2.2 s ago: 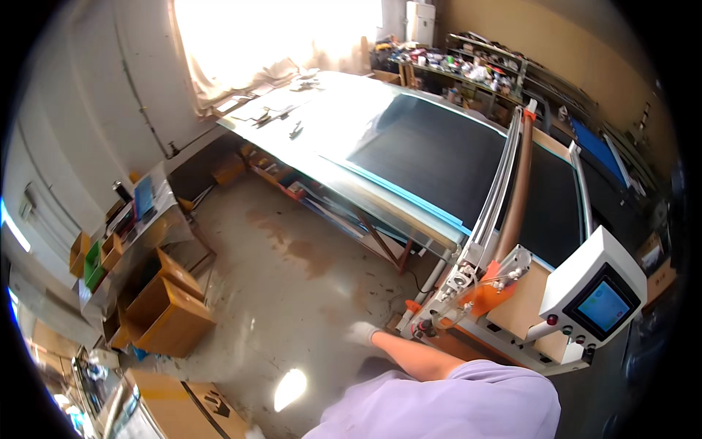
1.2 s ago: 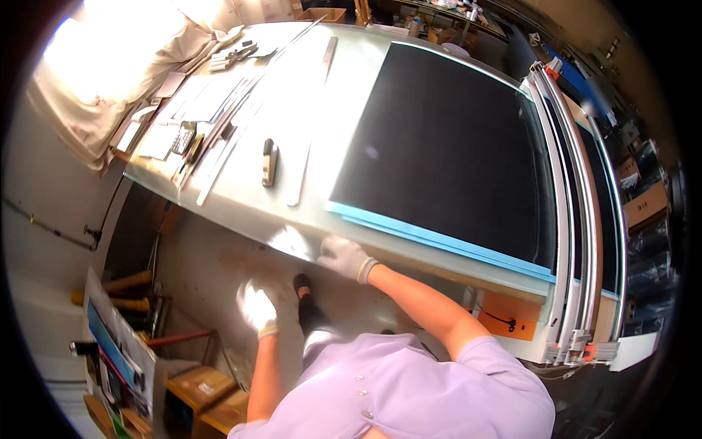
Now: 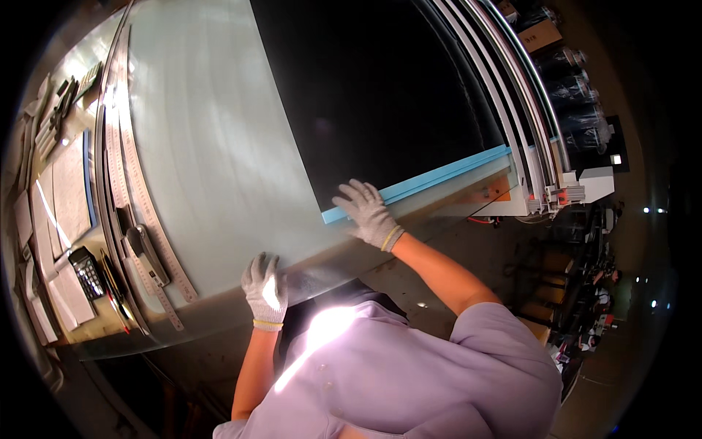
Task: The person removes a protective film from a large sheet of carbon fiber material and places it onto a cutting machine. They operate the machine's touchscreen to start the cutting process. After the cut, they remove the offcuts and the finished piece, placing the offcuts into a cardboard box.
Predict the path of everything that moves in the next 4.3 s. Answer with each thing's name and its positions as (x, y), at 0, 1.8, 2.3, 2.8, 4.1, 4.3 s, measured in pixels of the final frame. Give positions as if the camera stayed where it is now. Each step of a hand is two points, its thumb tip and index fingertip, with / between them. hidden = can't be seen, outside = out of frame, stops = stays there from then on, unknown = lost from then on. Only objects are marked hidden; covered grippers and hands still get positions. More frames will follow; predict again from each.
black carbon fiber sheet with white backing: (373, 93) (371, 97) (363, 76) (375, 73) (321, 92) (318, 76)
left hand: (280, 277)/(275, 258) (330, 199)/(338, 196) (288, 154)/(314, 152) (316, 116)/(329, 123) (349, 184)/(352, 187) (361, 169)/(363, 166)
right hand: (344, 227)/(339, 199) (374, 201)/(377, 202) (423, 164)/(404, 162) (420, 164)/(413, 168) (454, 198)/(452, 195) (477, 169)/(476, 168)

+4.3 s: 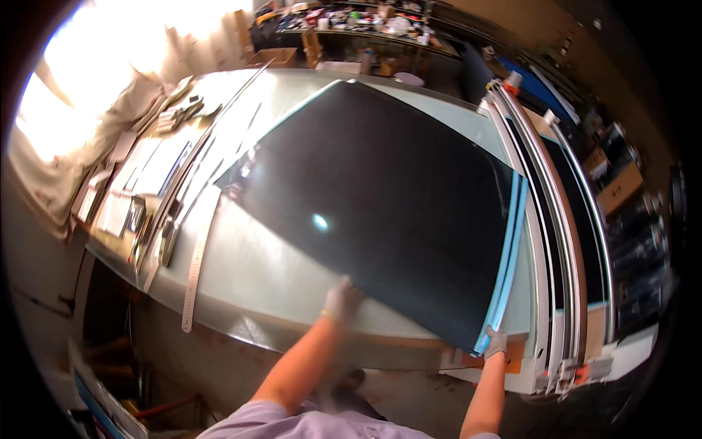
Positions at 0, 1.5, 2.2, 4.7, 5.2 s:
black carbon fiber sheet with white backing: (373, 198) (371, 192) (389, 252) (422, 300) (386, 301)
left hand: (343, 280)/(349, 280) (268, 227)/(281, 227) (196, 283)/(204, 284) (377, 387)/(391, 381) (273, 362)/(273, 347)
right hand: (483, 326)/(485, 325) (436, 320)/(434, 315) (482, 360)/(479, 363) (442, 344)/(436, 362) (419, 360)/(403, 357)

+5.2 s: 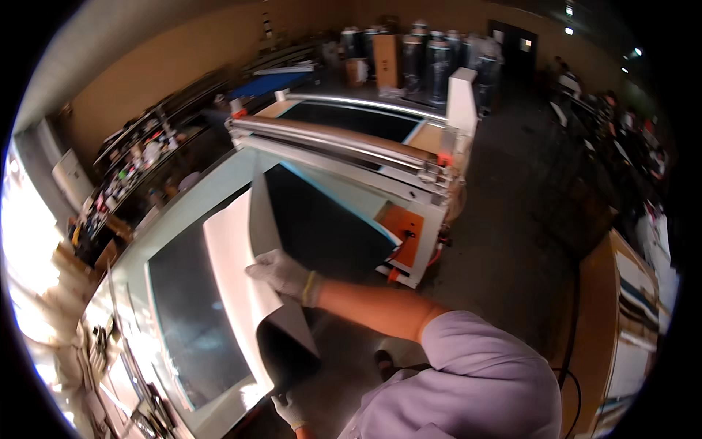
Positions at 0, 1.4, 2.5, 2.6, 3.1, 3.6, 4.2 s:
black carbon fiber sheet with white backing: (252, 280) (562, 154) (511, 103) (502, 98) (466, 74) (409, 58) (352, 49)
left hand: (290, 392)/(278, 385) (513, 244)/(510, 245) (494, 126)/(491, 127) (487, 119)/(484, 121) (445, 90)/(444, 91) (396, 74)/(395, 76) (346, 69)/(345, 70)
right hand: (247, 267)/(249, 277) (574, 103)/(566, 103) (523, 82)/(523, 82) (517, 76)/(516, 76) (480, 57)/(485, 55) (419, 43)/(421, 41) (356, 33)/(356, 31)

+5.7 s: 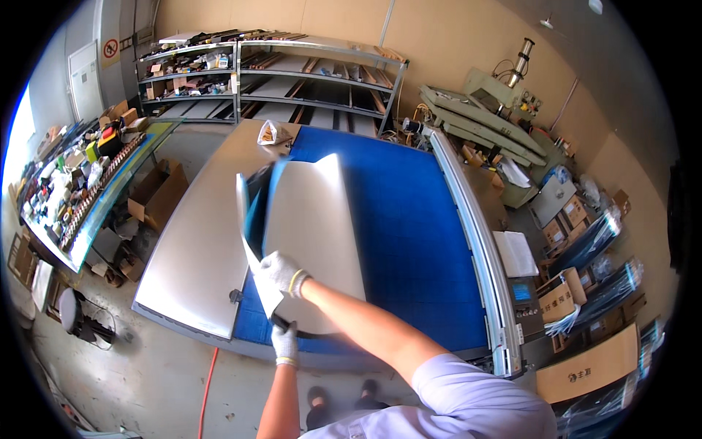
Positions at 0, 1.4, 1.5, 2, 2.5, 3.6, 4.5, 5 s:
black carbon fiber sheet with white backing: (302, 241) (371, 264) (380, 266) (366, 261) (377, 272) (454, 277) stops
left hand: (296, 323)/(289, 313) (230, 337)/(232, 340) (251, 342)/(251, 345) (256, 344)/(257, 348) (251, 340)/(251, 343) unknown
right hand: (253, 272)/(262, 275) (441, 338)/(455, 325) (453, 341)/(466, 331) (429, 359)/(435, 342) (429, 354)/(434, 340) (495, 341)/(495, 327) stops

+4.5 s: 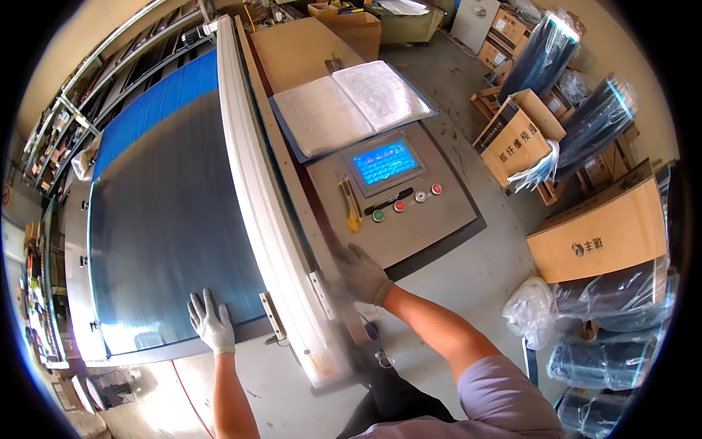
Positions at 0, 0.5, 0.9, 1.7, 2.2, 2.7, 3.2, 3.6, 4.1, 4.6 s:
black carbon fiber sheet with white backing: (170, 230) (169, 230) (174, 235) hidden hidden (139, 288) (173, 231) (176, 230) (173, 227) (166, 219)

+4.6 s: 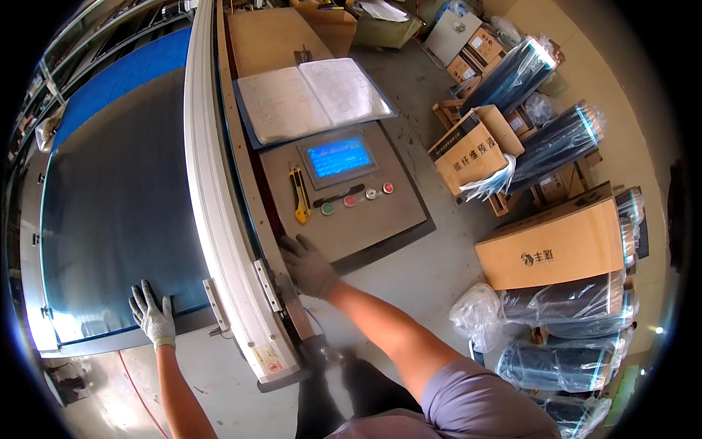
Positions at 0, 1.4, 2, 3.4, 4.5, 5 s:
open blue binder: (314, 100) (309, 113) (317, 104) stops
left hand: (163, 299)/(142, 281) (174, 339)/(136, 296) (174, 339)/(136, 295) (167, 337)/(135, 292) stops
right hand: (287, 276)/(276, 257) (394, 120)/(392, 125) (385, 152)/(384, 144) (338, 179)/(331, 167) (348, 165)/(343, 153) (338, 177)/(333, 167)

